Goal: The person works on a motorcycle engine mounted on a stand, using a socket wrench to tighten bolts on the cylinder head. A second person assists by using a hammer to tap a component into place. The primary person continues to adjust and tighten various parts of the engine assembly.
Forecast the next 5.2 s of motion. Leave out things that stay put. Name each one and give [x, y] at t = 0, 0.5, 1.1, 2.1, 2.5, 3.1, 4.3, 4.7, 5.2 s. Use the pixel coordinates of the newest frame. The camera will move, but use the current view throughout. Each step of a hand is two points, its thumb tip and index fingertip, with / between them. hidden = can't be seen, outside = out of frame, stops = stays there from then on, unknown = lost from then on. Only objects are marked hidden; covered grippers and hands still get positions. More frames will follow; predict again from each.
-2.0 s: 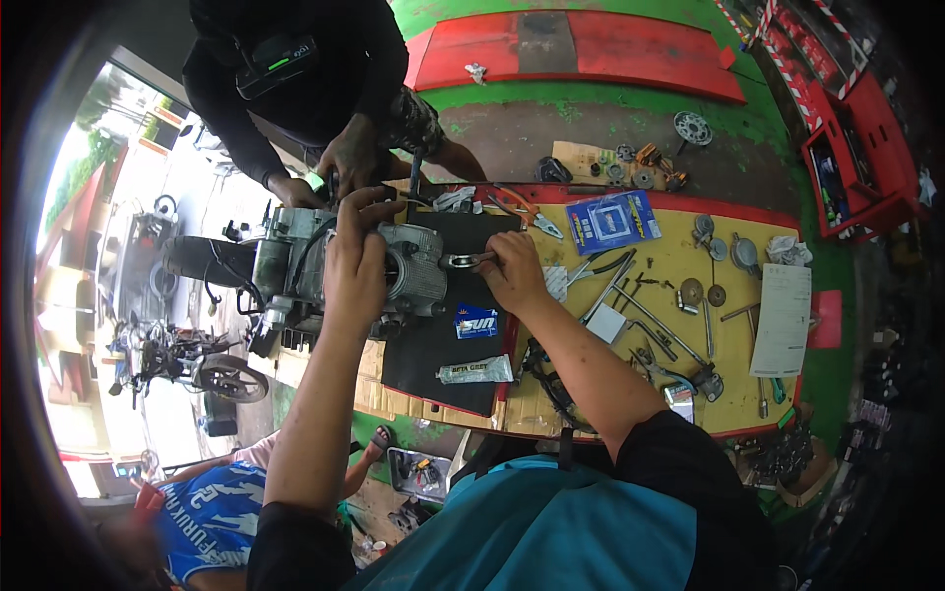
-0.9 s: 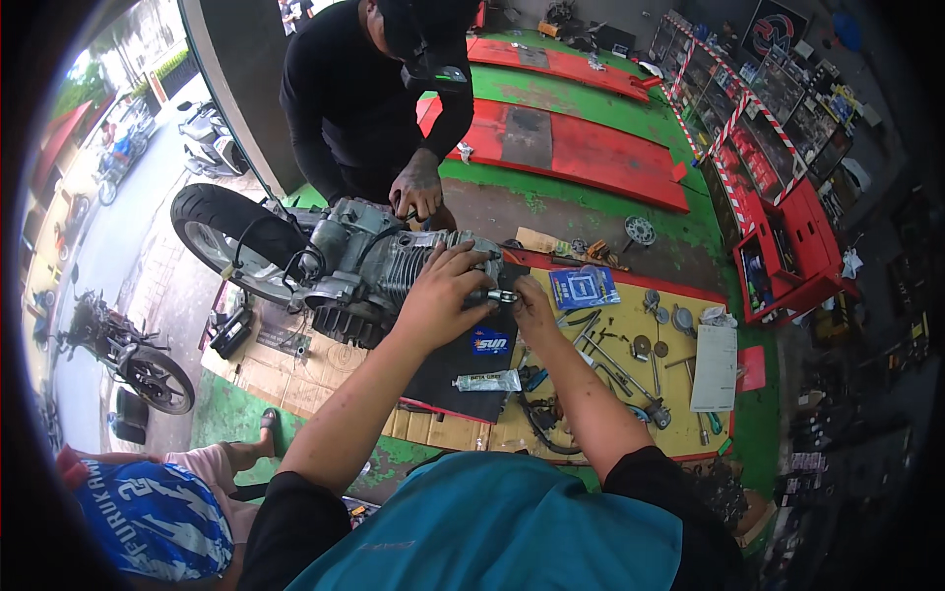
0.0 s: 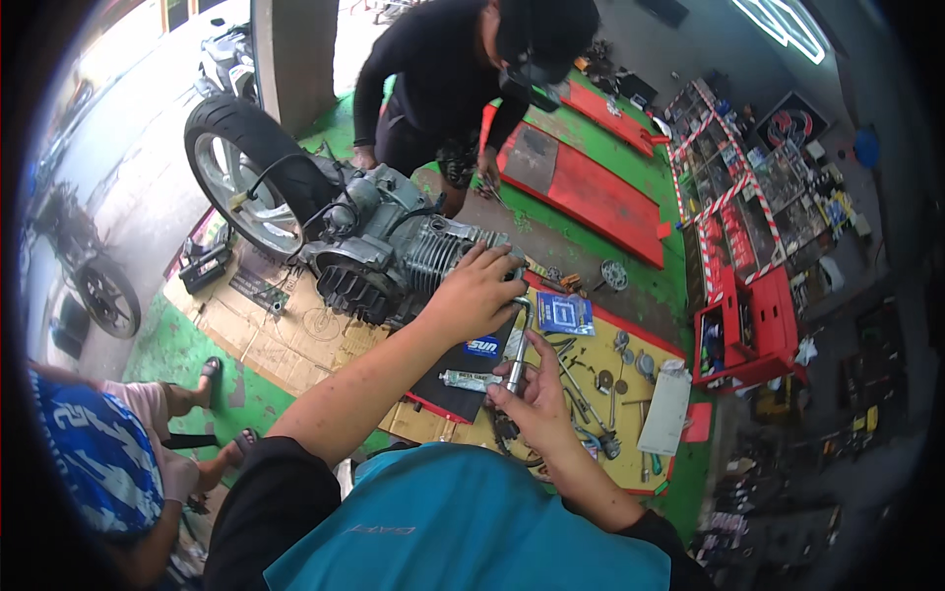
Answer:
chrome L-shaped socket wrench: [521, 347] [529, 331] [540, 330] [522, 319] [514, 326] [525, 335] [525, 316] stops
left hand: [512, 308]/[517, 289] [523, 311]/[528, 293] [525, 309]/[525, 290] [506, 320]/[527, 269] [496, 323]/[524, 254] [503, 321]/[530, 264] [489, 325]/[523, 279] stops
right hand: [491, 389]/[526, 334] [546, 330]/[523, 345] [567, 323]/[536, 339] [534, 317]/[515, 323] [533, 315]/[516, 338] [539, 324]/[521, 359] [529, 317]/[510, 339] [531, 315]/[511, 351] [540, 318]/[521, 354]

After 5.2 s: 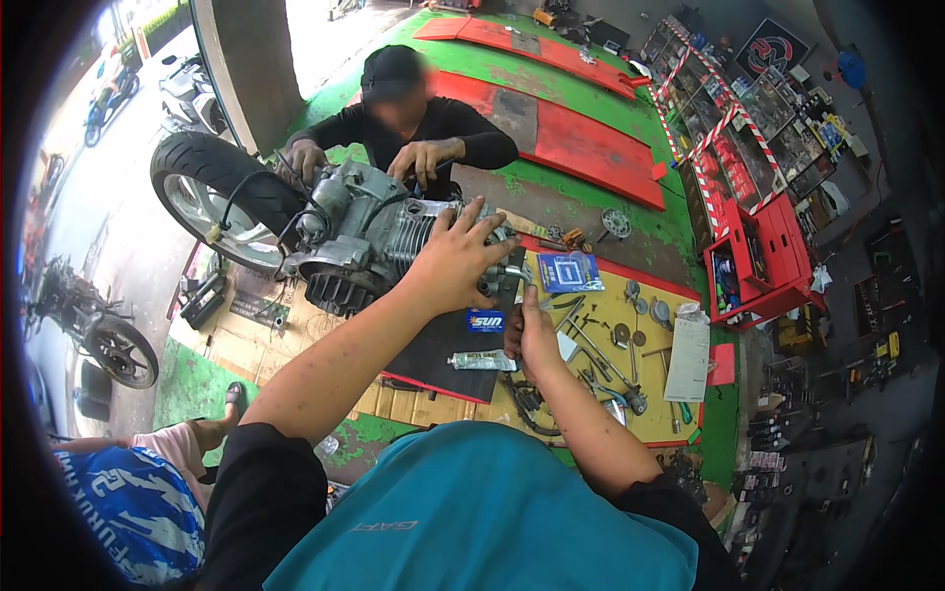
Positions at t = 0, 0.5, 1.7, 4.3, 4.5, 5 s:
chrome L-shaped socket wrench: [520, 291] [531, 246] [521, 272] [505, 215] [506, 211] [536, 258]
left hand: [483, 302]/[515, 240] [509, 271]/[508, 203] [509, 258]/[515, 224] [510, 264]/[523, 231] [503, 263]/[520, 225] [502, 259]/[515, 213]
right hand: [538, 285]/[525, 326] [534, 251]/[525, 270] [520, 270]/[512, 272] [513, 212]/[536, 215] [503, 209]/[527, 215] [538, 256]/[545, 277]

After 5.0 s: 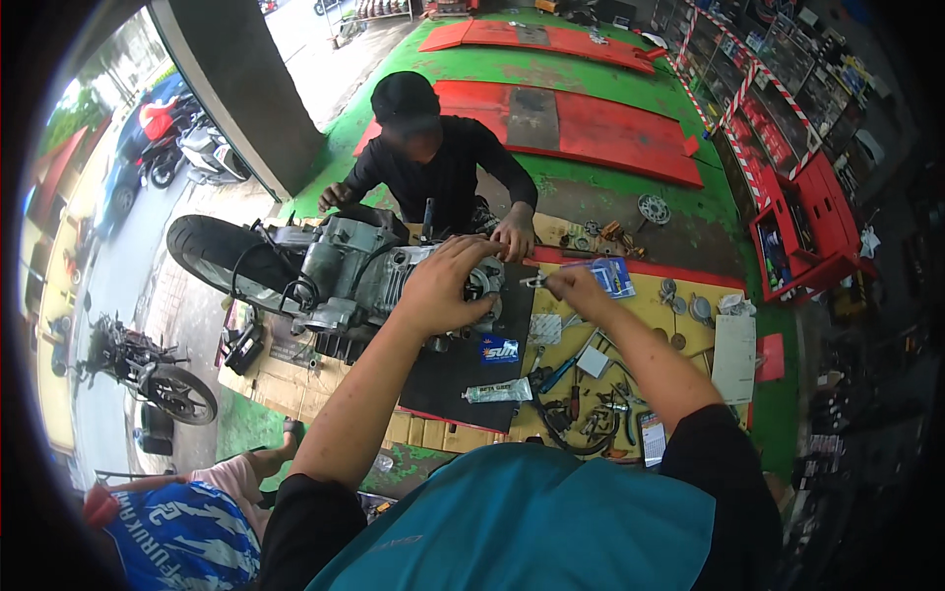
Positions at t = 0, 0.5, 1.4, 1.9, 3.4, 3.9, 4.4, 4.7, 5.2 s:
chrome L-shaped socket wrench: [543, 281] [515, 290] [531, 287] [535, 291] [541, 293] [516, 270] stops
left hand: [491, 298]/[498, 248] [485, 296]/[496, 247] [483, 268]/[496, 232] [499, 277]/[497, 230] [485, 271]/[496, 224] [478, 275]/[492, 230] [498, 319]/[496, 240] [465, 347]/[488, 258] [459, 342]/[487, 256]
right hand: [543, 280]/[557, 298] [519, 289]/[516, 282] [530, 295]/[525, 287] [537, 299]/[523, 314] [547, 300]/[534, 330] [515, 279]/[519, 275] [508, 278]/[513, 268] [504, 273]/[516, 269] [510, 279]/[508, 284]

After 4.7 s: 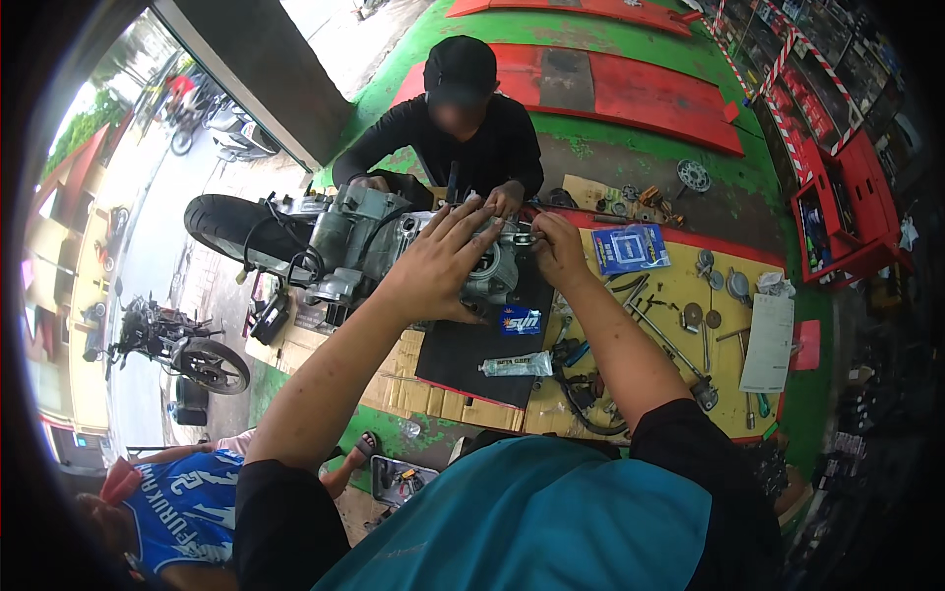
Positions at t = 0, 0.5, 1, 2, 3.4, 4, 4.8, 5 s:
chrome L-shaped socket wrench: [532, 238] [534, 239] [537, 235] [545, 289] [541, 226] [630, 267] [597, 314] [556, 287]
right hand: [524, 238]/[539, 233] [531, 245]/[530, 249] [536, 246]/[529, 254] [539, 289]/[546, 274] [505, 203]/[524, 214] [606, 244]/[626, 254] [600, 301]/[593, 297] [555, 291]/[547, 300]

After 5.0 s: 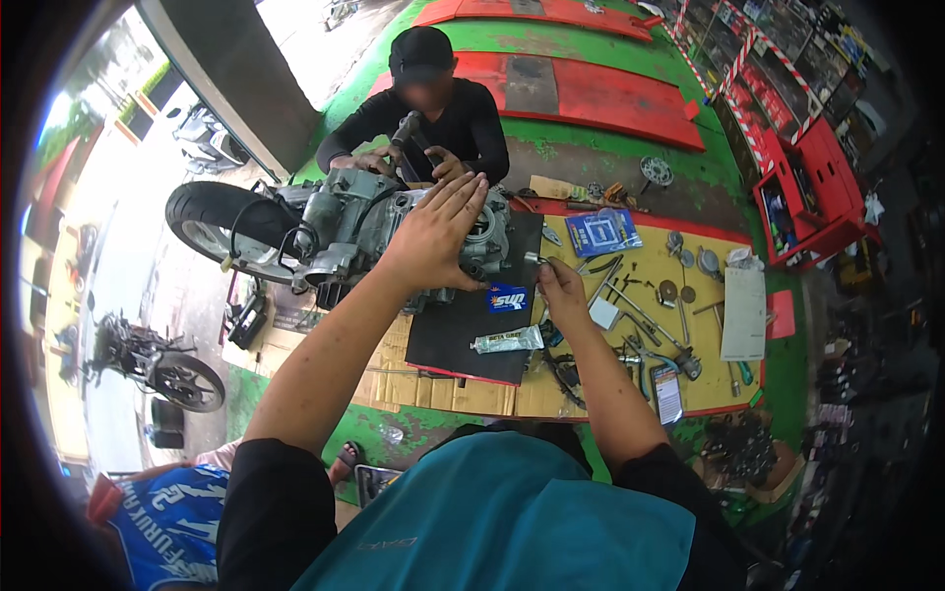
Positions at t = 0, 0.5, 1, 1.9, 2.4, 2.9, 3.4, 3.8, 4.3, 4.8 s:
chrome L-shaped socket wrench: [540, 262] [519, 270] [526, 275] [557, 271] [535, 252] [536, 258] [541, 238] [543, 230] [546, 223] hidden
left hand: [477, 283]/[486, 178] [476, 282]/[484, 178] [477, 283]/[487, 183] [480, 281]/[470, 179] [525, 277]/[545, 273] [523, 274]/[541, 264] [521, 269]/[536, 263] [527, 270]/[538, 265] [536, 274]/[540, 268] [544, 293]/[548, 288]
right hand: [541, 264]/[532, 277] [520, 274]/[517, 271] [526, 281]/[517, 299] [560, 278]/[558, 302] [550, 250]/[543, 232] [546, 244]/[541, 224] [553, 245]/[549, 198] [503, 184]/[533, 193] [486, 168]/[523, 189] [497, 182]/[529, 205]

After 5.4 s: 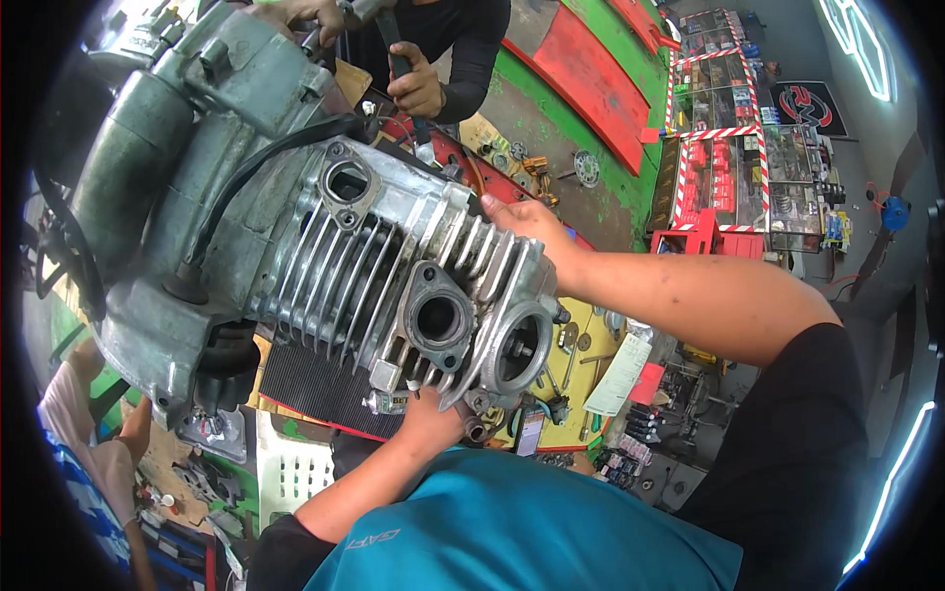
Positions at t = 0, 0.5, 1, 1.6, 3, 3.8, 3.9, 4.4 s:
chrome L-shaped socket wrench: hidden hidden [500, 311] [565, 304] [609, 301] [597, 318] stops
left hand: [468, 402]/[469, 393] [484, 387]/[478, 367] [468, 353]/[468, 346] [530, 335]/[532, 309] [591, 312]/[602, 300] [593, 368]/[597, 318] [591, 375]/[592, 325] [588, 372]/[590, 328]
right hand: [485, 197]/[489, 247] [479, 202]/[482, 251] [498, 219]/[488, 257] [577, 241]/[589, 250] [662, 302]/[675, 292] [657, 299]/[666, 279] [653, 300]/[658, 280] [639, 299]/[642, 281]

